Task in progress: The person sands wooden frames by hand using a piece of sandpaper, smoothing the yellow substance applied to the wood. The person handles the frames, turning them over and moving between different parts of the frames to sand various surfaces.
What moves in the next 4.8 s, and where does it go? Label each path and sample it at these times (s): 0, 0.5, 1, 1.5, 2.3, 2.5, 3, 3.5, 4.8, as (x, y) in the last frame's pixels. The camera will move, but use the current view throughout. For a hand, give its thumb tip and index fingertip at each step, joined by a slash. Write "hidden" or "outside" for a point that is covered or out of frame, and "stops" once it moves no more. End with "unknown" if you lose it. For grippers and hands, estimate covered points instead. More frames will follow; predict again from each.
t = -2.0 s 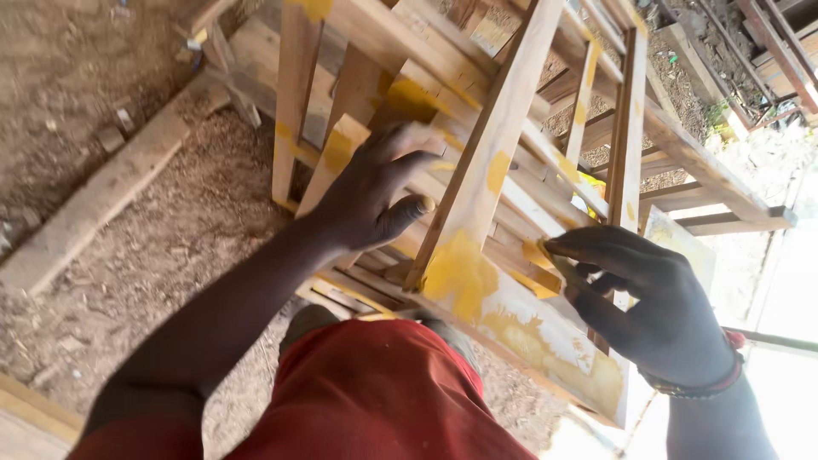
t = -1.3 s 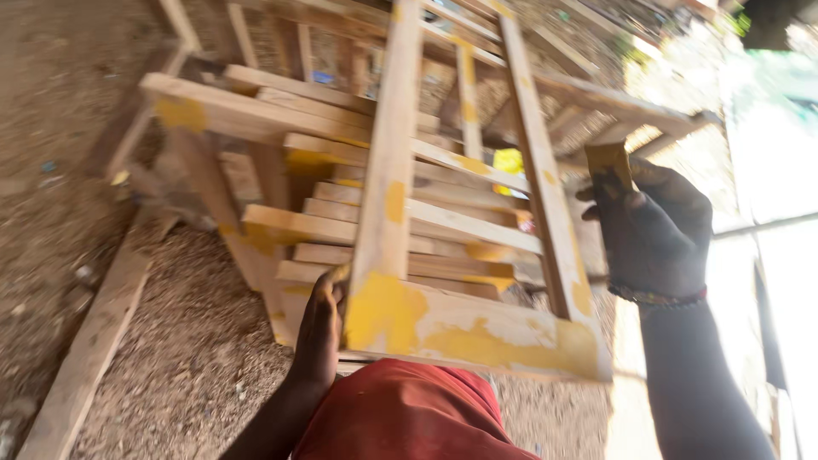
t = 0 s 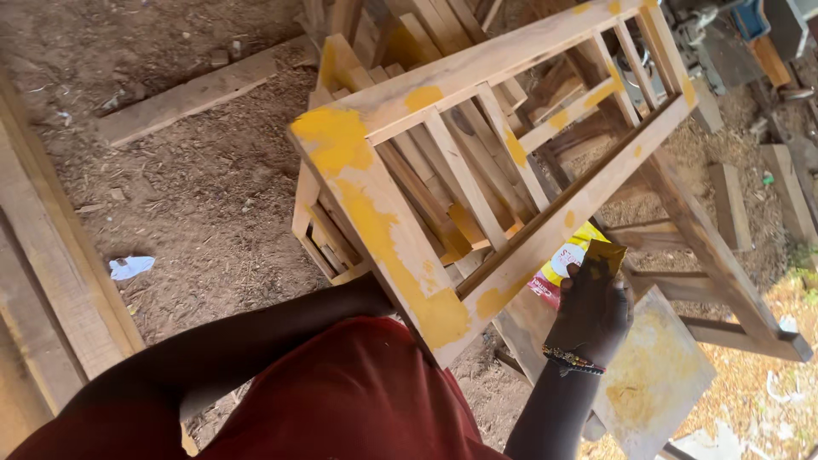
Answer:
slatted wooden frame with yellow filler patches: (527, 144) (567, 143) (604, 151) (619, 145) (575, 157) (547, 144) (521, 146) (543, 116) (537, 147)
small flat yellow-stained scraper: (601, 264) (609, 238) (634, 295) (627, 286) (628, 262) (618, 224) (504, 182) (468, 152) (439, 116)
left hand: (438, 289)/(450, 277) (435, 315)/(455, 293) (468, 352)/(484, 325) (451, 267)/(464, 242) (337, 246)/(376, 221) (323, 263)/(361, 235) (331, 273)/(362, 251) (305, 265)/(330, 249) (418, 232)/(429, 207)
right hand: (619, 283)/(607, 258) (634, 257)/(618, 233) (652, 320)/(646, 302) (641, 307)/(635, 290) (648, 278)/(643, 262) (639, 240)/(630, 226) (525, 201)/(515, 182) (479, 166)/(473, 144) (435, 136)/(439, 110)

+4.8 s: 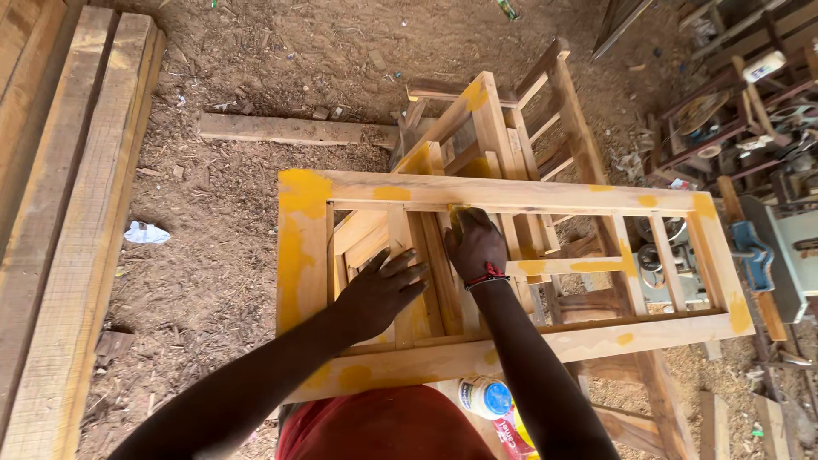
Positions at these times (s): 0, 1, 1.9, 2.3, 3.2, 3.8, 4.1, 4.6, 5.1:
slatted wooden frame with yellow filler patches: (527, 268) (521, 271) (509, 273) (507, 274) (489, 272) (494, 275) (498, 265) (523, 249) (528, 246)
small flat yellow-stained scraper: (458, 216) (472, 222) (488, 224) (485, 219) (471, 216) (487, 234) (495, 291) (486, 298) (465, 300)
left hand: (404, 300)/(421, 283) (409, 296)/(419, 284) (397, 300)/(405, 289) (388, 306)/(404, 294) (400, 321)/(411, 309) (397, 320)/(419, 307) (380, 312)/(407, 289) (439, 233)/(462, 197) (429, 219)/(440, 178)
right hand: (449, 230)/(459, 212) (479, 241)/(466, 219) (495, 235)/(481, 221) (487, 233)/(490, 219) (456, 207)/(467, 210) (496, 227)/(494, 224) (518, 308)/(511, 294) (507, 311)/(493, 290) (490, 307)/(469, 290)

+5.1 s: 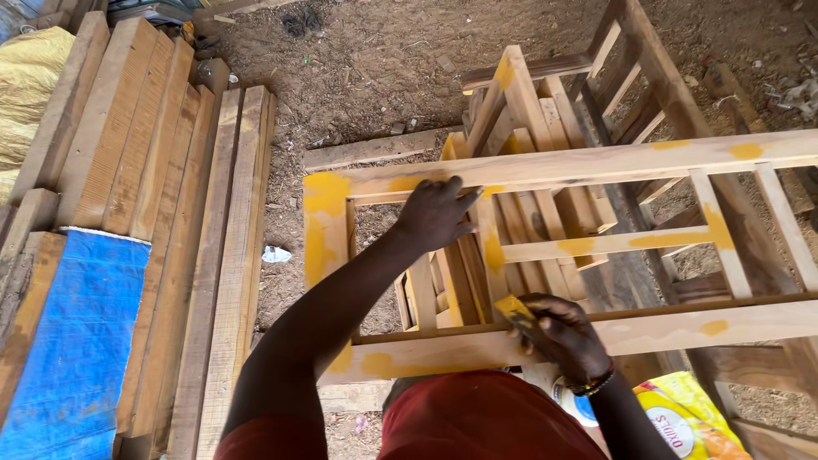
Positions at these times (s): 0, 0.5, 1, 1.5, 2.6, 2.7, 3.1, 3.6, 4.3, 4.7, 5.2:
slatted wooden frame with yellow filler patches: (591, 245) (589, 241) (563, 250) (556, 257) (513, 265) (510, 267) (506, 272) (512, 284) (501, 281) stops
small flat yellow-stained scraper: (518, 314) (510, 308) (494, 313) (514, 334) (569, 323) (612, 323) (692, 294) (667, 294) (680, 304) (659, 284) (669, 320)
left hand: (472, 233)/(477, 190) (464, 217)/(468, 194) (504, 231)/(509, 205) (470, 305)/(493, 275) (431, 330)/(423, 280) (417, 327)/(411, 282) (444, 308)/(440, 274) (573, 354)/(560, 296) (575, 349)/(559, 292) stops
right hand: (546, 321)/(523, 303) (541, 312)/(517, 300) (525, 326)/(508, 309) (548, 342)/(517, 325) (595, 342)/(576, 318) (638, 350)/(627, 321) (712, 321)/(704, 290) (687, 311)/(670, 288) (695, 328)/(685, 305) (660, 295)/(668, 291) (666, 337)/(666, 320)

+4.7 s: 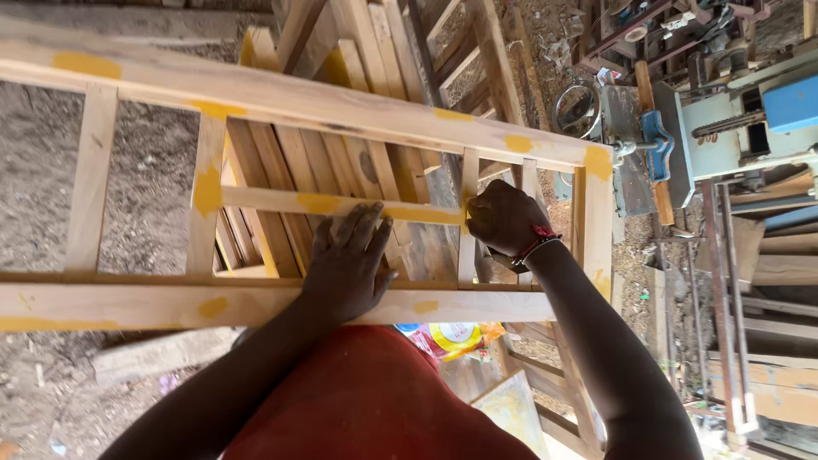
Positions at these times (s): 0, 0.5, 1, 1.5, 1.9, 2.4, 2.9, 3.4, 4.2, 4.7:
slatted wooden frame with yellow filler patches: (322, 204) (323, 198) (346, 196) (345, 200) (338, 195) (338, 192) (320, 212) (322, 215) (329, 217) (332, 224)
small flat yellow-stained scraper: (470, 211) (472, 244) (479, 206) (472, 211) (478, 196) (482, 244) (473, 177) (471, 170) (485, 179) (503, 187)
left hand: (392, 275)/(385, 221) (387, 274)/(382, 221) (397, 268)/(391, 212) (388, 268)/(386, 214) (394, 265)/(391, 213) (401, 264)/(399, 213) (407, 256)/(410, 206) (411, 260)/(414, 209) (416, 262)/(419, 210) (417, 272)/(420, 220)
right hand: (469, 222)/(475, 217) (468, 259)/(470, 243) (499, 225)/(481, 205) (497, 232)/(470, 212) (479, 211)/(477, 193) (488, 259)/(490, 251) (466, 184)/(475, 167) (460, 183)/(472, 165) (493, 189)/(479, 172) (517, 197)/(505, 184)

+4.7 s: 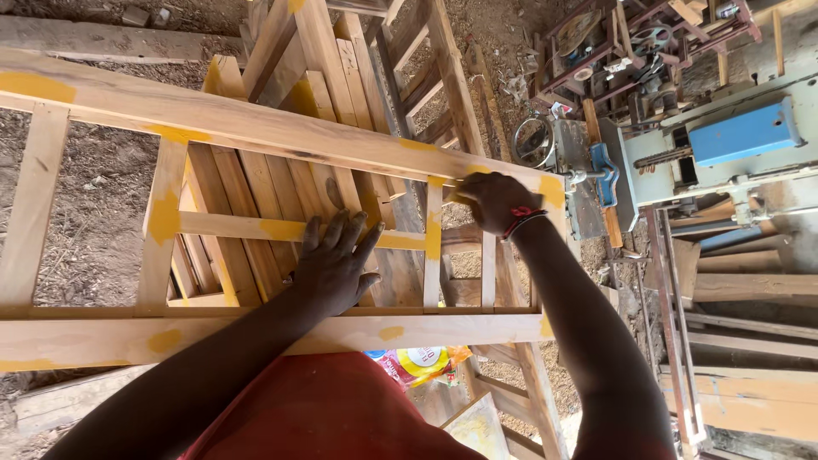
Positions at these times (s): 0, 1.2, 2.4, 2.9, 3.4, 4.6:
slatted wooden frame with yellow filler patches: (288, 230) (294, 233) (286, 220) (306, 216) (278, 215) (271, 214)
small flat yellow-stained scraper: (458, 195) (457, 189) (452, 170) (430, 176) (428, 179) (472, 183)
left hand: (375, 278)/(377, 226) (383, 280)/(382, 226) (376, 272)/(376, 217) (370, 263)/(369, 208) (368, 267)/(369, 211) (364, 261)/(367, 208)
right hand: (471, 205)/(459, 193) (453, 185)/(461, 190) (455, 161)/(452, 161) (416, 185)/(431, 169) (423, 195)/(436, 181) (473, 195)/(464, 177)

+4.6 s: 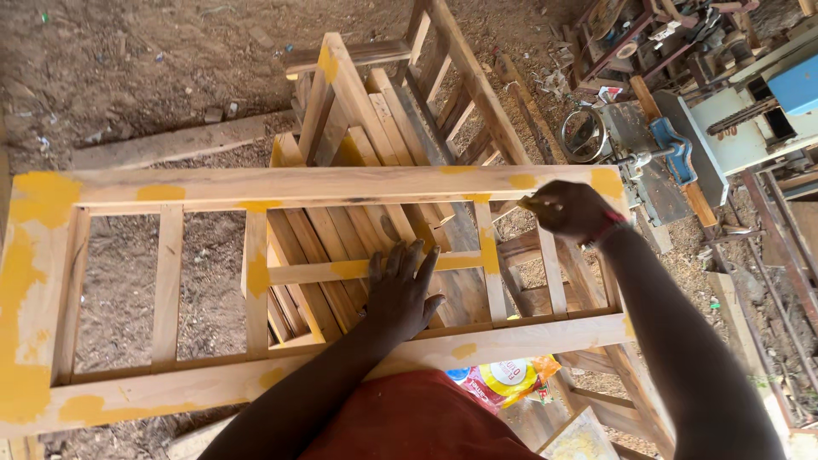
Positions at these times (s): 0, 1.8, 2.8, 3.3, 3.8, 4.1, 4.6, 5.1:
slatted wooden frame with yellow filler patches: (351, 270) (380, 242) (379, 243) (375, 245) (374, 246) (373, 245) (380, 241) (402, 240)
small flat yellow-stained scraper: (532, 203) (562, 196) (543, 190) (541, 189) (525, 194) (540, 195) (551, 189) (587, 177)
left hand: (440, 298)/(434, 248) (470, 256)/(468, 213) (486, 266)/(482, 222) (487, 266)/(483, 224) (485, 265)/(480, 225) (483, 267)/(481, 225) (483, 266)/(482, 224) (490, 262)/(490, 219)
right hand: (535, 215)/(523, 198) (566, 226)/(565, 210) (537, 205)/(535, 184) (537, 205)/(532, 189) (529, 212)/(520, 194) (552, 213)/(538, 192) (574, 202)/(551, 190) (613, 194)/(583, 180)

